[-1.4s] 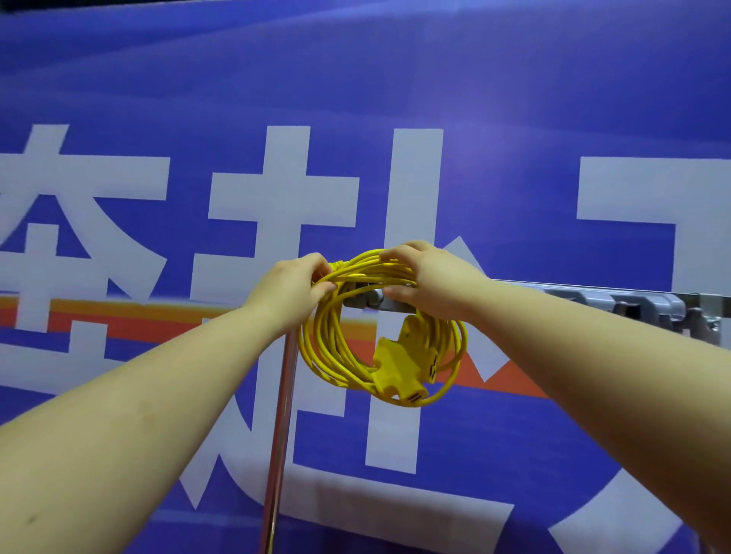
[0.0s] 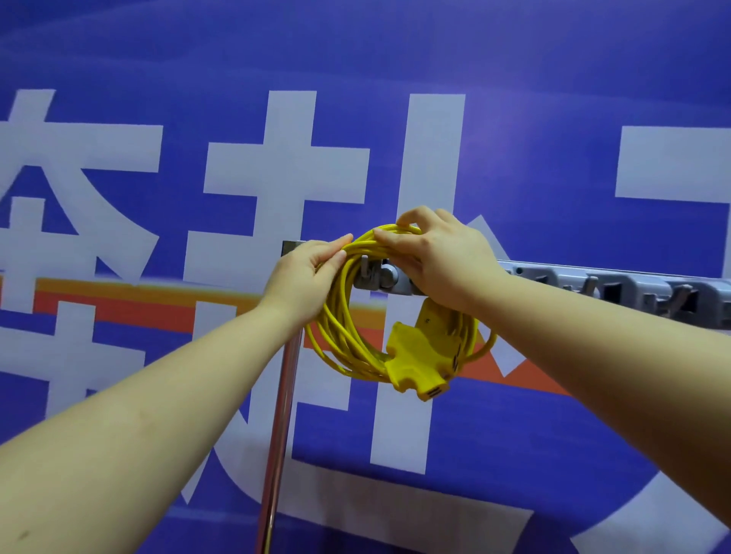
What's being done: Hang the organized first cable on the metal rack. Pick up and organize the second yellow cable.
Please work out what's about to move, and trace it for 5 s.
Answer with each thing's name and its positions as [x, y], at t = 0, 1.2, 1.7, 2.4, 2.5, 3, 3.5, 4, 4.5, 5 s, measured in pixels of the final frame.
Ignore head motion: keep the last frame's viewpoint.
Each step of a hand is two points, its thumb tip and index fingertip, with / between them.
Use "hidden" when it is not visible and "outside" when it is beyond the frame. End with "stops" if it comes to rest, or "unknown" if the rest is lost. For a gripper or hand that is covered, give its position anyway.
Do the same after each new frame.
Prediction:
yellow extension cable: [400, 318] [395, 316] [380, 323] [380, 323] [380, 323] hidden hidden hidden hidden hidden
left hand: [340, 245]/[348, 228] [352, 242]/[352, 224] [488, 317]/[477, 257] outside outside outside unknown
right hand: [388, 250]/[370, 224] [405, 257]/[419, 208] [506, 350]/[501, 279] outside outside outside outside outside outside outside

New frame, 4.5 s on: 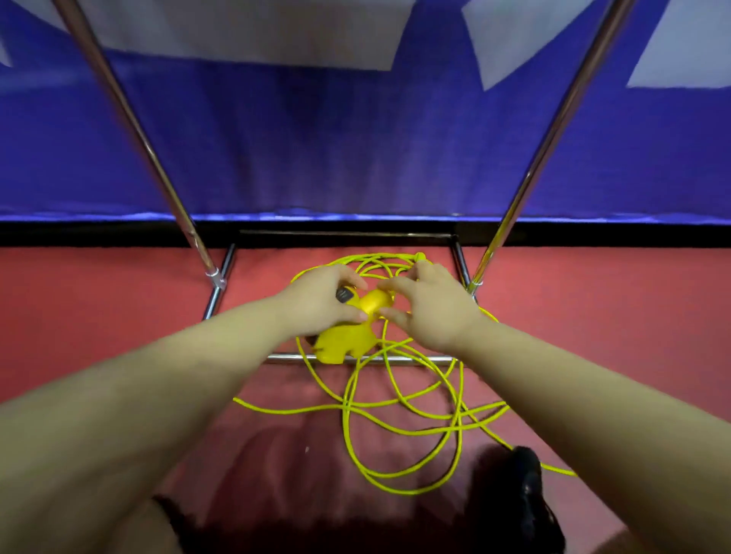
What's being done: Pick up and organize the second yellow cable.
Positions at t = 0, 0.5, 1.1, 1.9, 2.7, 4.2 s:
yellow extension cable: [386, 348] [392, 360] [399, 350] [397, 359] [383, 351] [388, 340]
left hand: [369, 316]/[369, 287] [369, 287]/[374, 240] [352, 234]/[361, 243] [346, 209]/[372, 228] [309, 231]/[331, 231] [311, 259]/[322, 264]
right hand: [377, 306]/[378, 275] [441, 261]/[450, 271] [445, 203]/[442, 230] [439, 172]/[432, 202] [394, 194]/[401, 200] [446, 174]/[438, 188]

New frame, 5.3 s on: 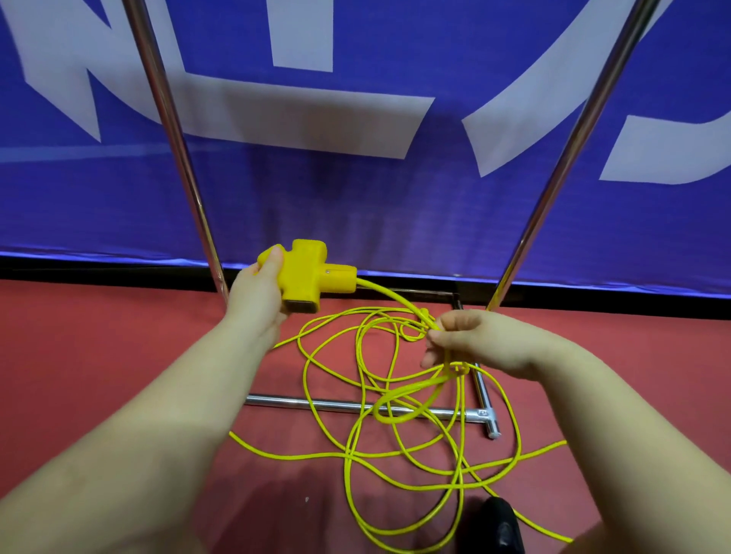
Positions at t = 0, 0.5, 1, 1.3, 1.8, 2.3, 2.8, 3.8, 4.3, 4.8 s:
yellow extension cable: [400, 394] [399, 392] [400, 400] [388, 404] [385, 399] [382, 403] [378, 396] [390, 414] [391, 403] [384, 402]
left hand: [281, 245]/[292, 253] [362, 270]/[382, 286] [401, 321]/[408, 343] [340, 291]/[358, 298] [296, 288]/[295, 279] [387, 357]/[398, 375] [350, 330]/[360, 331] [372, 323]/[386, 326] [364, 305]/[375, 305] [352, 300]/[366, 306]
right hand: [422, 334]/[429, 348] [412, 305]/[407, 314] [423, 289]/[417, 292] [357, 331]/[345, 372] [401, 384]/[411, 399] [406, 310]/[404, 314] [408, 274]/[395, 289] [419, 286]/[408, 291] [394, 309]/[389, 303] [357, 382]/[360, 379]

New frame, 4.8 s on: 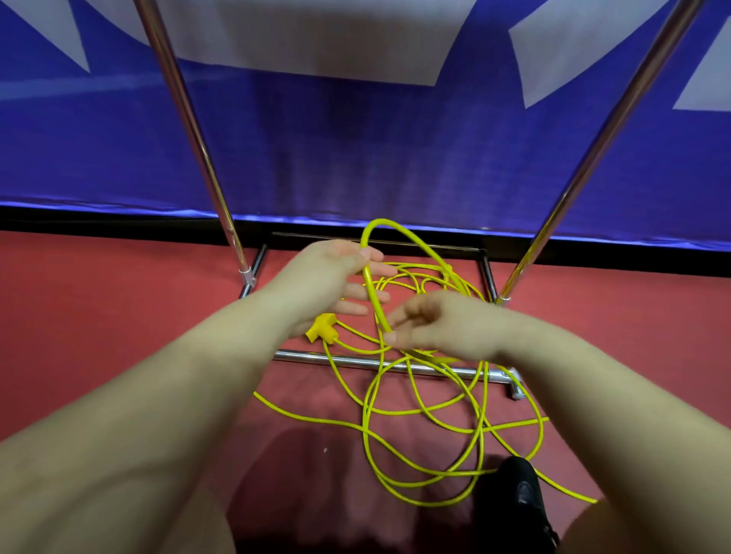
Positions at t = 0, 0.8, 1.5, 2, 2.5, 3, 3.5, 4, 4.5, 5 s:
yellow extension cable: [409, 363] [408, 371] [420, 374] [411, 368] [411, 365] [407, 370] [405, 370] [410, 361] [418, 358] [417, 359]
left hand: [373, 247]/[390, 254] [407, 271]/[413, 297] [408, 285]/[424, 296] [373, 258]/[383, 252] [412, 291]/[427, 308] [360, 253]/[379, 233] [346, 208]/[359, 189] [406, 286]/[422, 288] [383, 241]/[399, 231] [394, 264]/[410, 258]
right hand: [379, 340]/[381, 337] [439, 223]/[425, 235] [435, 250]/[431, 249] [399, 288]/[395, 289] [419, 255]/[416, 250] [374, 307]/[364, 308] [349, 304]/[356, 300] [455, 216]/[447, 216] [420, 245]/[411, 240] [423, 253]/[416, 264]

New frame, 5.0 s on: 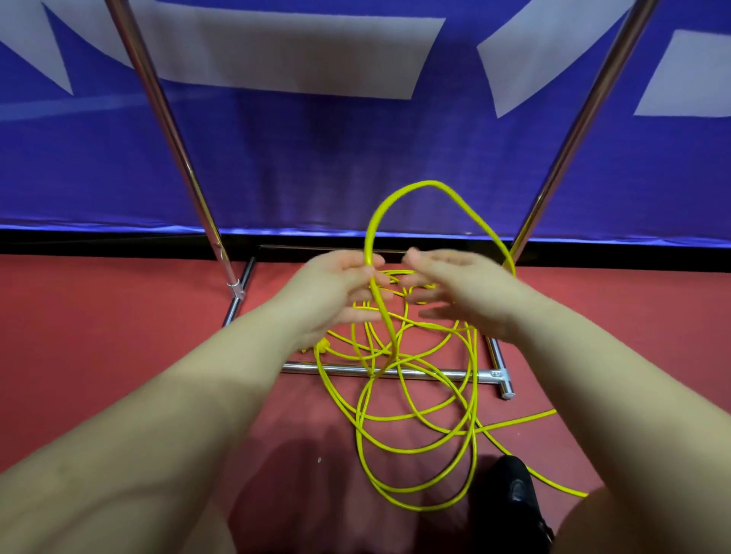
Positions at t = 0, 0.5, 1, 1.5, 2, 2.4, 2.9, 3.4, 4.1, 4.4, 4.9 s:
yellow extension cable: [402, 360] [406, 361] [403, 359] [394, 357] [404, 351] [398, 357] [399, 356] [399, 368] [411, 368] [410, 373] [394, 367]
left hand: [376, 268]/[391, 262] [403, 306]/[406, 276] [406, 317]/[409, 306] [335, 214]/[341, 209] [397, 280]/[413, 288] [329, 225]/[347, 227] [408, 307]/[406, 320] [359, 230]/[376, 249] [395, 278]/[409, 284] [351, 232]/[370, 237] [393, 327]/[396, 332]
right hand: [403, 257]/[397, 268] [417, 275]/[402, 274] [430, 232]/[428, 224] [371, 304]/[369, 304] [445, 210]/[430, 212] [369, 342]/[359, 316] [420, 247]/[408, 242] [368, 344]/[367, 328] [428, 224]/[421, 228] [379, 347]/[387, 345] [411, 242]/[403, 238]

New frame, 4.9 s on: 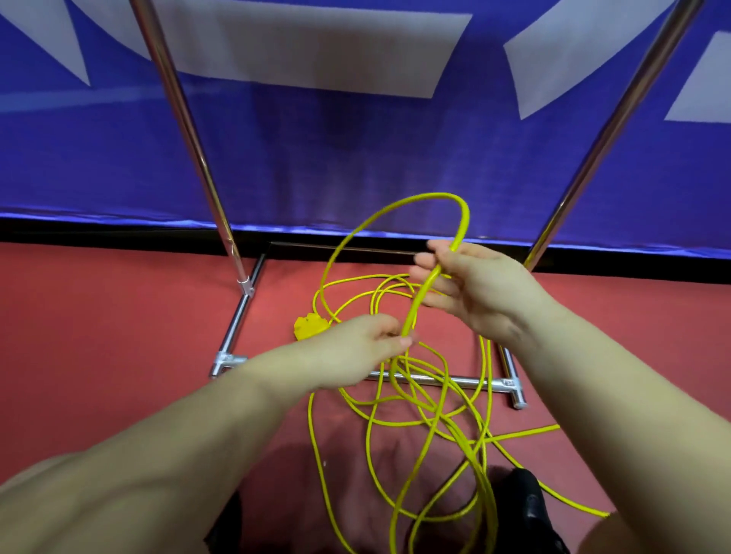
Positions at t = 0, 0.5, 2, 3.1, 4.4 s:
yellow extension cable: [411, 377] [403, 393] [398, 391] [399, 389] [398, 396]
left hand: [410, 336]/[413, 340] [362, 255]/[376, 250] [329, 238]/[333, 221] [357, 244]/[377, 236] [418, 331]/[420, 310]
right hand: [433, 248]/[425, 243] [375, 365]/[378, 346] [374, 334]/[378, 321] [385, 304]/[394, 301] [459, 237]/[444, 246]

